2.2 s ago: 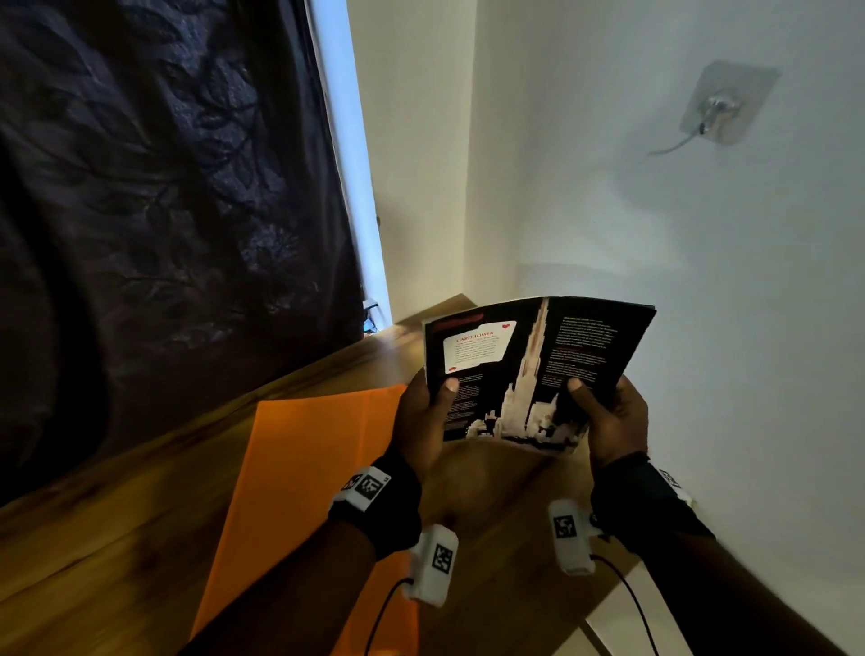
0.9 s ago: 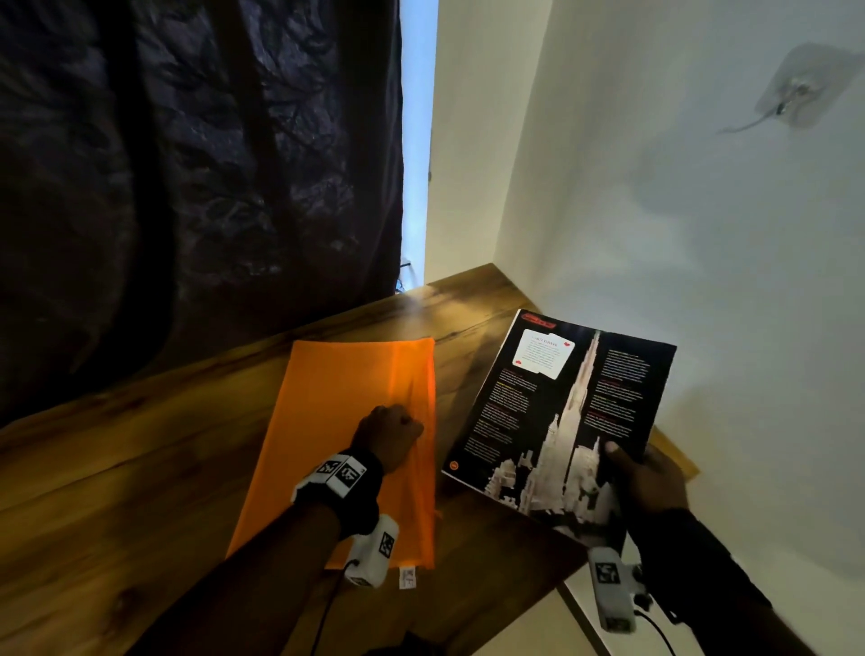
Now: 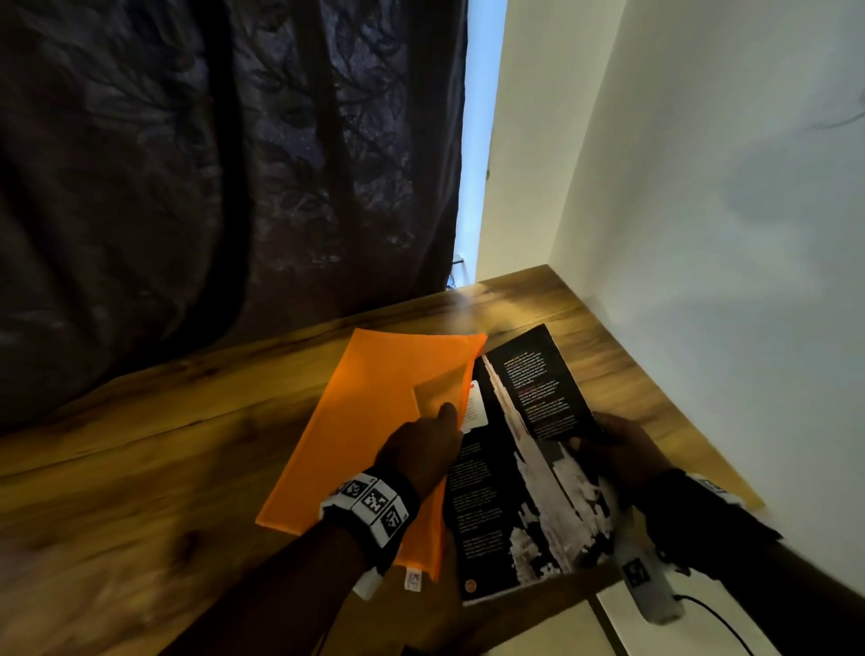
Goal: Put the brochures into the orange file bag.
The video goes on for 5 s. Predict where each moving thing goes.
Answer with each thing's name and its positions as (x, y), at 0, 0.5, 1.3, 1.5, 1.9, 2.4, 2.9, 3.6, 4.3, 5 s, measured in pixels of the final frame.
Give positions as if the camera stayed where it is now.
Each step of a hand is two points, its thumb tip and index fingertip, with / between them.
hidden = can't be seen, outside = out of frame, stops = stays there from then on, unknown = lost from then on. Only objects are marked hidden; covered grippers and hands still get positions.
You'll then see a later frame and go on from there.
black brochures with tower picture: (516, 463) (499, 443) (480, 432) (458, 439) (451, 438) (431, 422) (427, 422) (478, 418) (513, 439) (517, 437)
orange mesh file bag: (378, 440) (389, 426) (418, 436) (407, 435) (400, 433) (429, 425) (427, 427) (478, 422) (517, 443) (521, 443)
left hand: (463, 428)/(447, 422) (443, 443)/(444, 413) (480, 477)/(472, 422) (479, 480)/(471, 419) (468, 453)/(465, 410) (493, 433)/(510, 395) (477, 421)/(473, 409) (454, 484)/(449, 405) (488, 528)/(451, 438) outside/(511, 637)
right hand: (567, 440)/(562, 432) (556, 427)/(549, 419) (529, 435)/(524, 432) (534, 432)/(521, 437) (516, 455)/(513, 454) (499, 439)/(491, 441) (505, 428)/(495, 441) (520, 486)/(520, 469) (604, 499)/(603, 459) (634, 617)/(645, 626)

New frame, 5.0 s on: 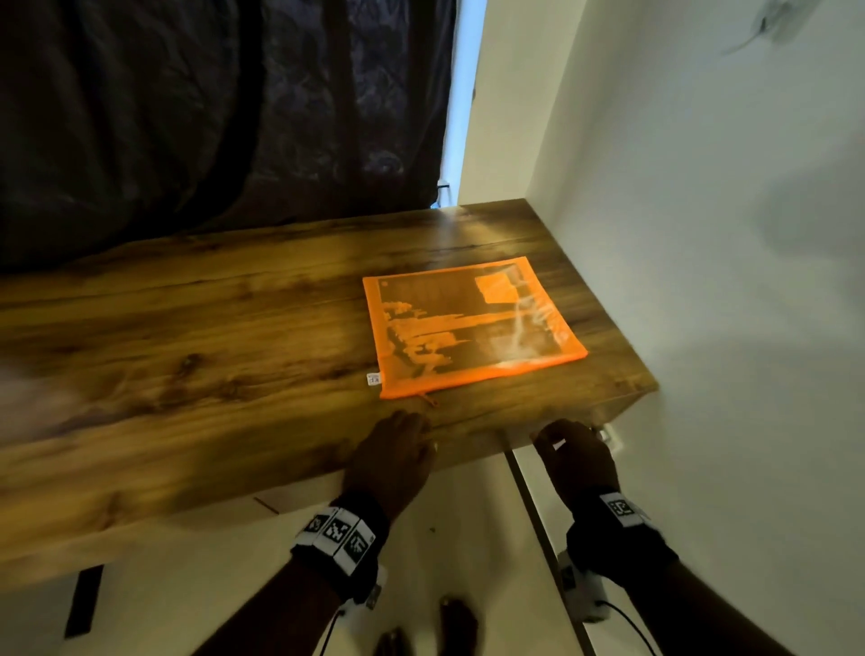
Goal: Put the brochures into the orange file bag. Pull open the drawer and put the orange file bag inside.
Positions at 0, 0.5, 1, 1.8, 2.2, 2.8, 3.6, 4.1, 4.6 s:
black brochures with tower picture: (469, 322) (469, 322) (469, 322) (469, 322) (469, 322) (469, 322) (463, 323) (468, 357) (483, 475)
orange mesh file bag: (472, 326) (472, 326) (472, 326) (472, 326) (472, 326) (472, 326) (467, 327) (469, 361) (484, 478)
wooden desk drawer: (466, 446) (466, 446) (462, 453) (486, 508) (493, 528) (484, 525) stops
left hand: (437, 443)/(436, 431) (364, 484)/(371, 491) (321, 487)/(361, 469) (335, 634)/(383, 602) outside (448, 626)/outside (411, 364)/(383, 361) (390, 394)/(395, 385) (395, 551)/(406, 557)
right hand: (534, 438)/(542, 445) (571, 435)/(543, 450) (569, 420)/(526, 426) (634, 525)/(571, 533) (665, 575)/(598, 581) (611, 555)/(597, 571) (560, 340)/(574, 328) (569, 360)/(573, 361) (612, 480)/(610, 476)

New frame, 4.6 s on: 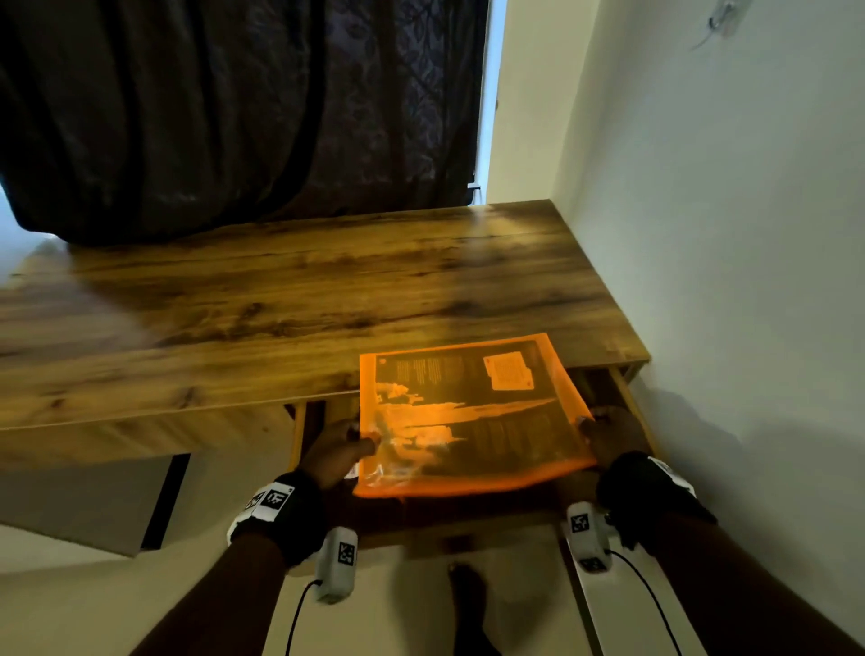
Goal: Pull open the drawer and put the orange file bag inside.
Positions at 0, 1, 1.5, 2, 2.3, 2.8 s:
black brochures with tower picture: (469, 413) (462, 439) (466, 439) (465, 420) (465, 420) hidden
orange mesh file bag: (470, 417) (464, 442) (467, 444) (467, 425) (467, 425) hidden
wooden desk drawer: (473, 494) (473, 494) (473, 494) (471, 459) (466, 437) (467, 413)
left hand: (381, 444)/(387, 445) (379, 470)/(365, 422) (412, 490)/(409, 476) (441, 520)/(470, 484) (435, 482)/(454, 389) (436, 412)/(432, 355)
right hand: (580, 423)/(582, 423) (575, 450)/(568, 432) (549, 476)/(550, 453) (545, 536)/(521, 463) (520, 455)/(508, 387) (494, 403)/(494, 356)

